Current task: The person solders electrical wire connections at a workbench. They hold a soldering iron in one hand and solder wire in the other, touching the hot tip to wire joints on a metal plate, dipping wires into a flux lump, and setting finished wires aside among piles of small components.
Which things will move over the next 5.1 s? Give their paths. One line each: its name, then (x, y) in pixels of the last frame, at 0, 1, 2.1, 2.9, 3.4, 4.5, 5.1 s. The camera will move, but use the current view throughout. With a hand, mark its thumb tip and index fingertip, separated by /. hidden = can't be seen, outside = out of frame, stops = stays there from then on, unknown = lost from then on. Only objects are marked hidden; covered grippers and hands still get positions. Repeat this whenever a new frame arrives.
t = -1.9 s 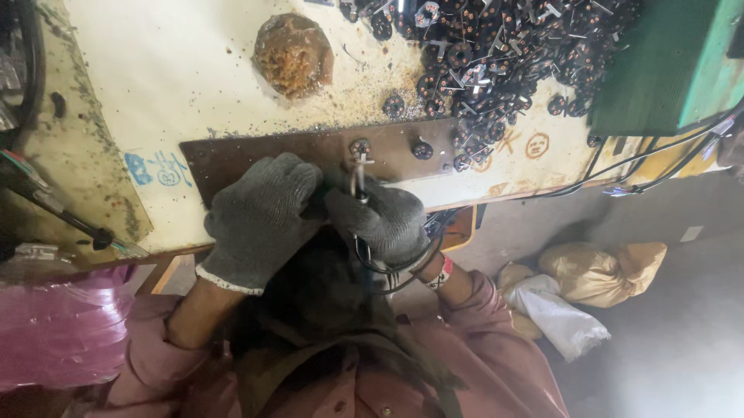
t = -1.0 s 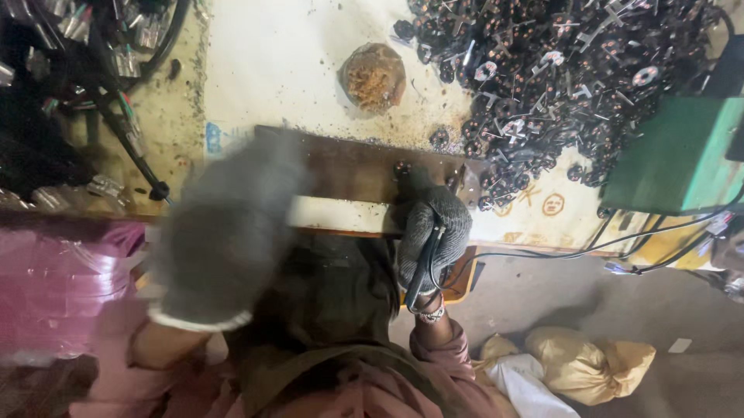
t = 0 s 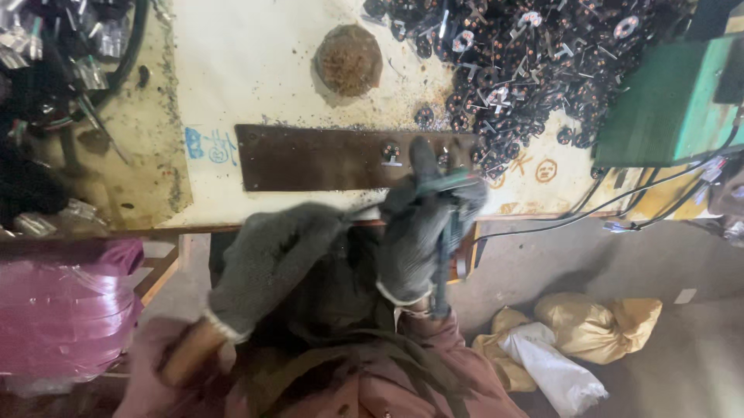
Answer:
soldering iron: (444, 238) (398, 235) (420, 220) (412, 205) (404, 208) (402, 236) (400, 231)
black cable with red, green and white leads: (370, 210) (339, 203) (353, 193) (318, 95) (336, 169) (347, 174) (345, 173)
round black connector with metal tab: (391, 152) (391, 152) (391, 152) (379, 160) (353, 163) stops
left hand: (342, 220)/(342, 201) (335, 216)/(333, 202) (346, 224)/(346, 207) (332, 87)/(319, 87) (336, 178)/(336, 167) (348, 178)/(345, 167) (346, 178)/(343, 168)
right hand: (414, 204)/(420, 186) (346, 232)/(379, 203) (368, 214)/(396, 185) (376, 180)/(402, 166) (369, 196)/(393, 170) (375, 215)/(375, 206) (377, 213)/(379, 204)

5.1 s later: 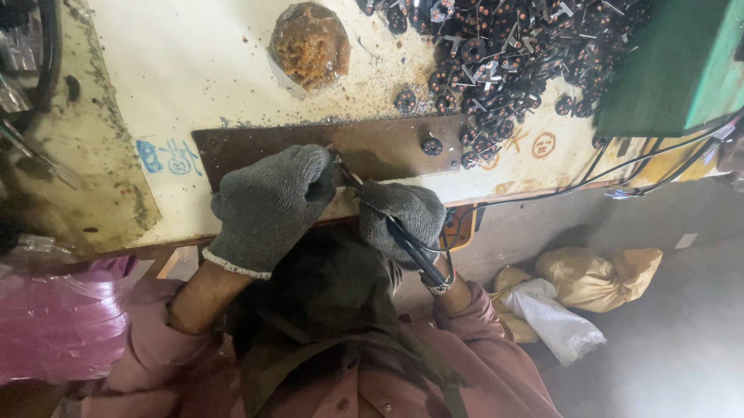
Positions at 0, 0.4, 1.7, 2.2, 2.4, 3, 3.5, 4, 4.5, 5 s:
soldering iron: (392, 223) (389, 228) (438, 191) (431, 228) (371, 186) (362, 246) (386, 234) (388, 213) (394, 206) (396, 204)
black cable with red, green and white leads: (321, 176) (322, 179) (325, 169) (316, 180) (315, 178) (315, 173) (314, 182) (321, 201) (315, 190) (320, 182)
round black connector with metal tab: (332, 156) (332, 156) (333, 156) (326, 168) (325, 167) (324, 165) (318, 169) (319, 173) (311, 162) (321, 166)
left hand: (327, 174)/(321, 163) (330, 175)/(321, 165) (329, 169)/(319, 170) (322, 181)/(311, 186) (326, 188)/(312, 184) (323, 169)/(308, 173) (310, 207)/(313, 190) (311, 213)/(313, 204) (310, 197)/(307, 191) (317, 201)/(313, 195)
right hand: (365, 204)/(366, 195) (363, 208)/(366, 196) (418, 184)/(415, 171) (407, 193)/(402, 176) (361, 170)/(352, 155) (330, 227)/(330, 215) (331, 211)/(331, 192) (338, 210)/(343, 188) (341, 215)/(352, 182) (346, 202)/(347, 186)

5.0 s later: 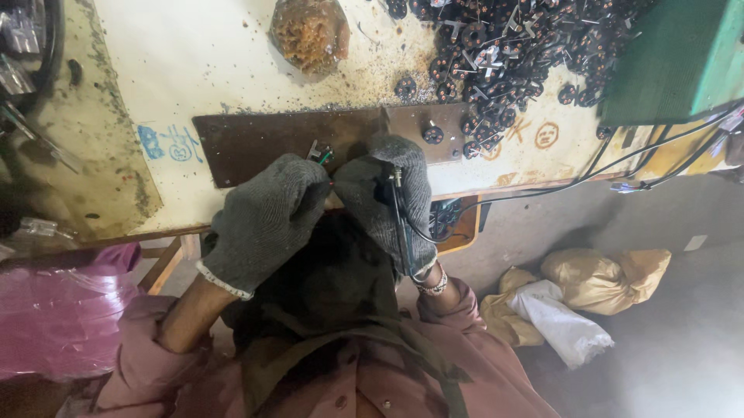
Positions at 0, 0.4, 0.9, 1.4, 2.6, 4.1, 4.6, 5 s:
soldering iron: (398, 194) (403, 188) (413, 200) (376, 198) (383, 195) (389, 229) stops
black cable with red, green and white leads: (322, 171) (333, 173) (262, 30) (325, 193) (334, 170) (327, 173) (323, 177) (328, 170)
round black connector with metal tab: (322, 152) (332, 152) outside (326, 162) (345, 165) (339, 158) stops
left hand: (318, 189)/(314, 182) (323, 186)/(322, 180) (257, 44)/(248, 43) (325, 201)/(319, 190) (328, 166)/(323, 160) (336, 172)/(336, 157) (331, 171)/(330, 163) (333, 175)/(329, 160)
right hand: (348, 192)/(349, 175) (348, 182)/(352, 168) (360, 162)/(379, 156) (340, 184)/(344, 160) (338, 183)/(358, 151) (365, 214)/(363, 200) (371, 212)/(370, 200) (368, 218)/(370, 198)

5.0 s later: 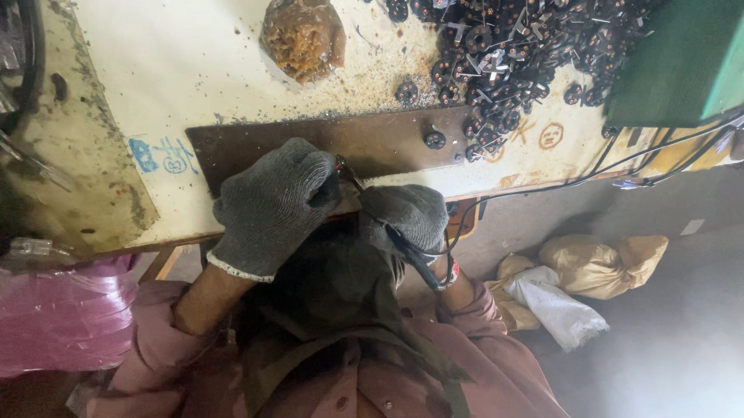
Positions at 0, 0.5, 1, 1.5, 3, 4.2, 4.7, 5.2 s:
soldering iron: (389, 229) (394, 225) (391, 229) (436, 232) (364, 210) (414, 208) (419, 199) (411, 205)
black cable with red, green and white leads: (328, 176) (329, 176) (331, 175) (281, 170) (282, 166) (270, 211) hidden hidden
round black connector with metal tab: (338, 164) (339, 163) (339, 164) (290, 163) (295, 157) (308, 191) hidden hidden
round black connector with metal tab: (435, 139) (435, 139) (435, 139) (435, 139) hidden (372, 130) stops
left hand: (333, 181)/(329, 167) (333, 175)/(325, 170) (332, 182)/(326, 169) (287, 171)/(290, 171) (283, 161)/(279, 168) (273, 211)/(261, 197) (252, 129)/(238, 99) unknown
right hand: (369, 220)/(370, 201) (365, 211)/(369, 198) (372, 219)/(373, 206) (389, 188)/(390, 169) (362, 184)/(358, 148) (390, 173)/(385, 152) (399, 175)/(405, 159) (389, 168)/(384, 147)

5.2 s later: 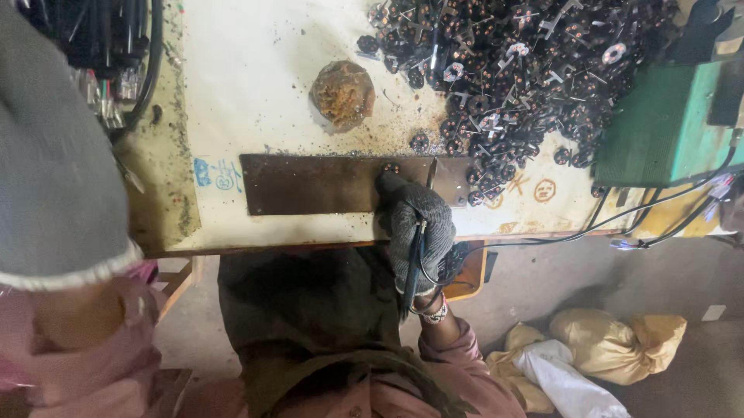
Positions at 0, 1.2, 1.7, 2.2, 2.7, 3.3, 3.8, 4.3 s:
soldering iron: (418, 238) (411, 244) (415, 251) (423, 255) (408, 224) (419, 233) (411, 264) (409, 259)
black cable with red, green and white leads: hidden (347, 238) (342, 236) (350, 249) (311, 132) (322, 204) (345, 202) (346, 203)
round black connector with metal tab: (391, 171) (390, 172) (390, 172) (390, 172) (384, 177) (370, 186) stops
right hand: (401, 204)/(398, 187) (361, 237)/(369, 219) (355, 239)/(377, 220) (370, 240)/(384, 226) (377, 197)/(399, 184) (374, 211)/(403, 192) (390, 241)/(397, 226) (384, 247)/(389, 230)

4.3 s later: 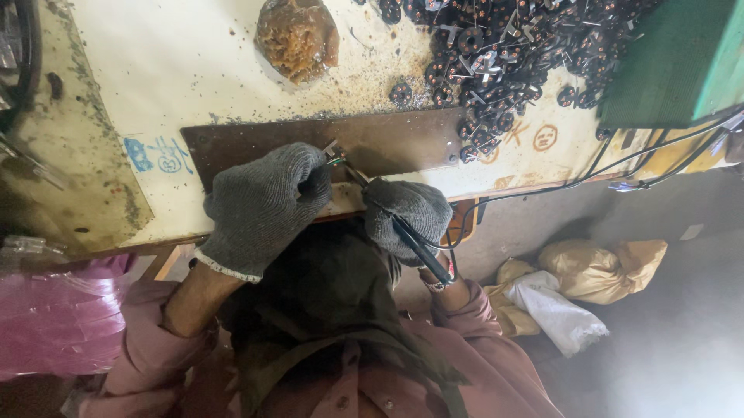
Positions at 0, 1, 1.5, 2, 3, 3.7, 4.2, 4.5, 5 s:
soldering iron: (398, 222) (390, 227) (388, 229) (389, 227) (375, 189) (387, 232) (392, 214) (397, 205) (405, 200)
black cable with red, green and white leads: (321, 170) (328, 179) (329, 177) (329, 175) (313, 183) (315, 178) (314, 175) (321, 173) (331, 174)
left hand: (325, 176)/(319, 163) (342, 176)/(325, 163) (359, 192)/(323, 169) (361, 194)/(321, 173) (327, 180)/(306, 174) (326, 160)/(307, 168) (313, 192)/(311, 177) (314, 186)/(311, 175) (325, 182)/(322, 177)
right hand: (370, 211)/(374, 192) (365, 216)/(366, 198) (362, 218)/(361, 202) (359, 211)/(365, 197) (360, 171)/(367, 147) (335, 206)/(343, 195) (337, 200)/(353, 180) (346, 184)/(363, 166) (347, 190)/(381, 160)

